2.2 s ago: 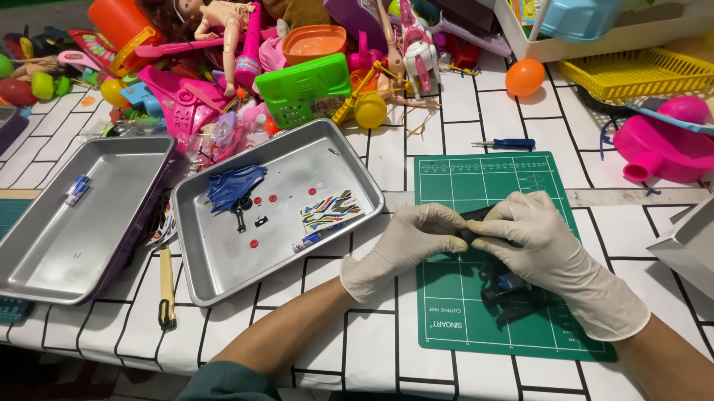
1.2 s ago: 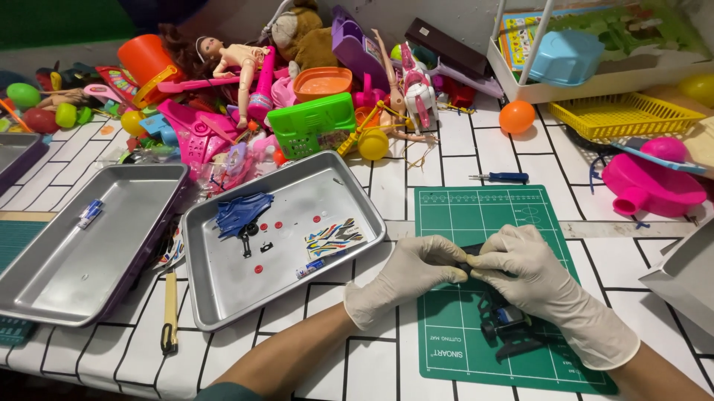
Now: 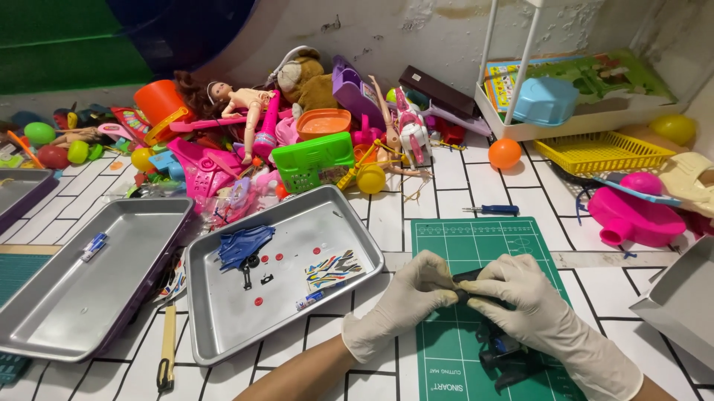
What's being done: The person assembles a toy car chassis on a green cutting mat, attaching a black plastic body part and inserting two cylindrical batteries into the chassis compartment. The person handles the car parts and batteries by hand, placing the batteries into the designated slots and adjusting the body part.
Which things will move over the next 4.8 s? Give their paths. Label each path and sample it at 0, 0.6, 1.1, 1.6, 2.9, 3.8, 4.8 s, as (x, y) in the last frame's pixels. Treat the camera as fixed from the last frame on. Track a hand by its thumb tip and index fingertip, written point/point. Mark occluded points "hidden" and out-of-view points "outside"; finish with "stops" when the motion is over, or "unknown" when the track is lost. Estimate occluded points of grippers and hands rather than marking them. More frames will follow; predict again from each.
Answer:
black toy car chassis: (498, 327) (498, 325) (504, 324) (502, 319) (495, 300) (492, 299) (486, 297)
left hand: (457, 298)/(444, 277) (456, 305)/(446, 280) (462, 311)/(452, 283) (461, 316)/(459, 280) (460, 304)/(458, 281) (458, 306)/(461, 275) (462, 303)/(465, 270)
right hand: (469, 303)/(462, 285) (463, 314)/(461, 295) (464, 310)/(462, 296) (466, 311)/(464, 297) (467, 305)/(470, 299) (471, 301)/(486, 281) (473, 306)/(472, 299)

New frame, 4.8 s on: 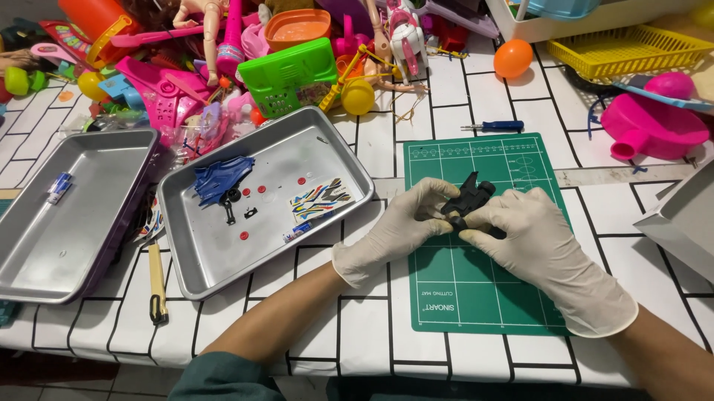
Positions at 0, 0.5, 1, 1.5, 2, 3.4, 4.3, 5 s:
black toy car chassis: (482, 221) (492, 221) (482, 223) (476, 222) (467, 224) stops
colorful sticker sheet: (320, 200) (320, 200) (320, 200) (320, 200) (320, 200) (320, 200) (322, 187) (311, 168)
left hand: (457, 229)/(462, 193) (445, 218)/(454, 185) (446, 205)/(446, 176) (445, 199)/(445, 174) (439, 197)/(449, 187) (422, 187)/(418, 188) (319, 209)/(329, 184) (289, 155)/(298, 152)
right hand: (468, 230)/(468, 223) (524, 178)/(518, 155) (495, 191)/(491, 181) (496, 193)/(490, 185) (493, 199)/(480, 189) (487, 200)/(484, 188) (486, 204)/(487, 188) (489, 207)/(487, 188)

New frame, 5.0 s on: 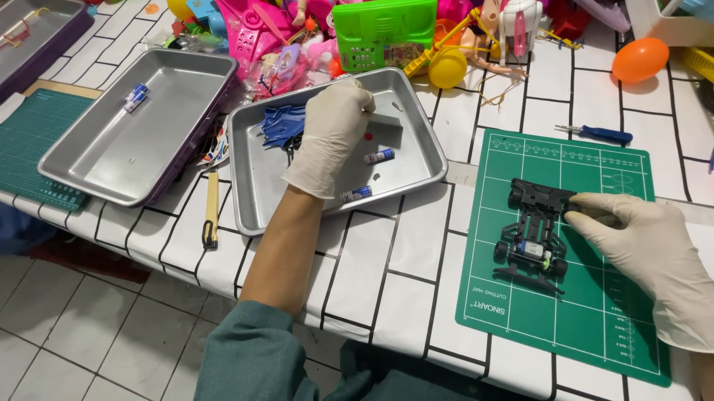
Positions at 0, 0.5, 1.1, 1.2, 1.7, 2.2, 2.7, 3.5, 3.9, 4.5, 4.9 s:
colorful sticker sheet: (384, 134) (380, 117) stops
blue and white AA battery: (379, 156) (373, 129) (376, 134) (386, 131) (515, 204) (546, 227) (593, 202) (577, 233) (569, 229) (571, 233) (565, 259)
left hand: (361, 116)/(371, 115) (375, 138)/(373, 125) (361, 129)/(374, 120) (376, 125)/(382, 120) (504, 189)/(512, 177) (539, 203)/(533, 199) (529, 233)/(544, 201) (531, 244)/(537, 211) (529, 244)/(536, 210) (528, 240)/(533, 208) (531, 245)/(531, 207)
right hand: (571, 220)/(573, 199) (569, 222)/(572, 201) (573, 220)/(575, 200) (580, 215)/(583, 196) (554, 246)/(555, 208) (543, 252)/(546, 214) (605, 211)/(607, 188) (587, 222)/(575, 210) (578, 228)/(572, 214) (582, 221)/(576, 208) (573, 234)/(555, 222)

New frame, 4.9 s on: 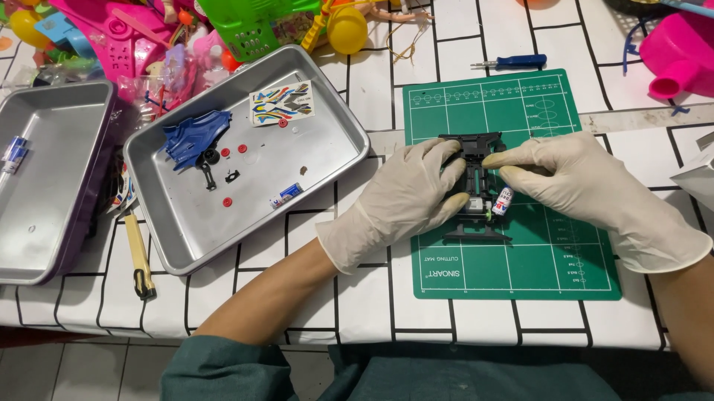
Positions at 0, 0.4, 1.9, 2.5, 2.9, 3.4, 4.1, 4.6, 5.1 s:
blue and white AA battery: (503, 200) (503, 200) (502, 157) (493, 170) (482, 171) stops
left hand: (469, 197)/(460, 158) (467, 190)/(460, 159) (460, 195)/(458, 147) (476, 233)/(476, 182) (476, 224)/(479, 188) (478, 222)/(479, 188) stops
right hand: (505, 174)/(488, 166) (506, 184)/(477, 170) (519, 167)/(510, 146) (507, 180)/(498, 167) (492, 189)/(484, 177) (486, 194)/(483, 181) (490, 195)/(491, 190) (490, 187)/(485, 180) (487, 188)/(486, 182)

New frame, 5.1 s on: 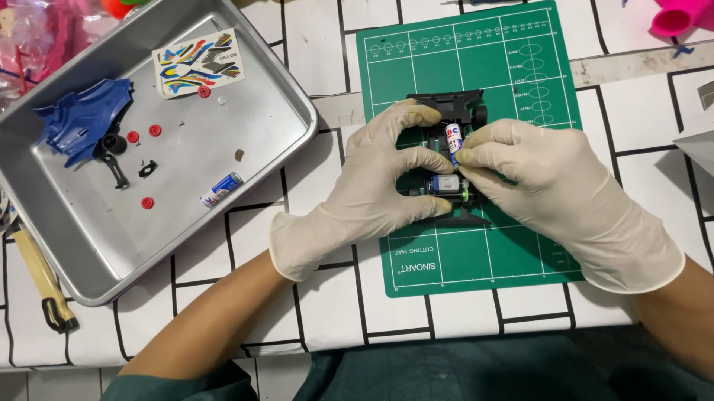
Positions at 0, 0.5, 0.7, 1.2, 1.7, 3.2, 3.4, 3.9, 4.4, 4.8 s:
black toy car chassis: (447, 159) (447, 165) (448, 165) (448, 166) (449, 165) (451, 166) (451, 169) (452, 169) (450, 172) (451, 182)
blue and white AA battery: (455, 144) (453, 145) (454, 146) (453, 145) (453, 147) (453, 145) (453, 147) (453, 147) (455, 149) (458, 164)
left hand: (451, 212)/(450, 174) (451, 214)/(449, 172) (452, 213)/(450, 173) (454, 212)/(445, 149) (454, 213)/(446, 169) (451, 214)/(442, 177) (452, 214)/(439, 173) (453, 212)/(442, 175) (456, 214)/(445, 163) (454, 207)/(447, 168)
right hand: (463, 166)/(462, 160) (461, 169)/(462, 161) (463, 167)/(463, 161) (464, 168)/(459, 157) (469, 164)/(460, 161) (467, 157)/(459, 155) (467, 162)/(457, 157) (470, 160)/(459, 156) (470, 167)/(456, 162) (501, 184)/(475, 163)

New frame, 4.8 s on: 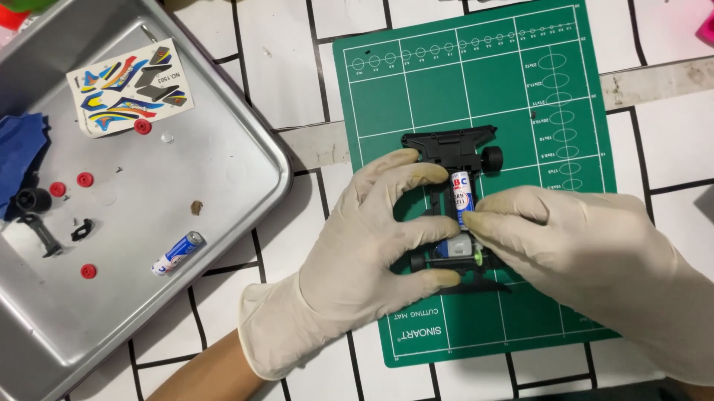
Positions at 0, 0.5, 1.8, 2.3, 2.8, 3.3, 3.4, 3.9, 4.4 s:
blue and white AA battery: (177, 253) (177, 253) (177, 253) (177, 253) (177, 253) (177, 253) (177, 253) (184, 242) (152, 221)
left hand: (466, 282)/(457, 233) (468, 271)/(456, 229) (466, 283)/(462, 208) (471, 281)/(465, 205) (462, 258)/(439, 210) outside outside (173, 263)/(178, 233) (142, 237)/(169, 202)
right hand: (514, 226)/(484, 201) (517, 251)/(482, 228) (478, 219)/(479, 229) (505, 204)/(479, 200) (473, 210)/(469, 197) (519, 175)/(506, 148) (516, 170)/(505, 141) (536, 182)/(533, 159) (559, 173)/(569, 152)

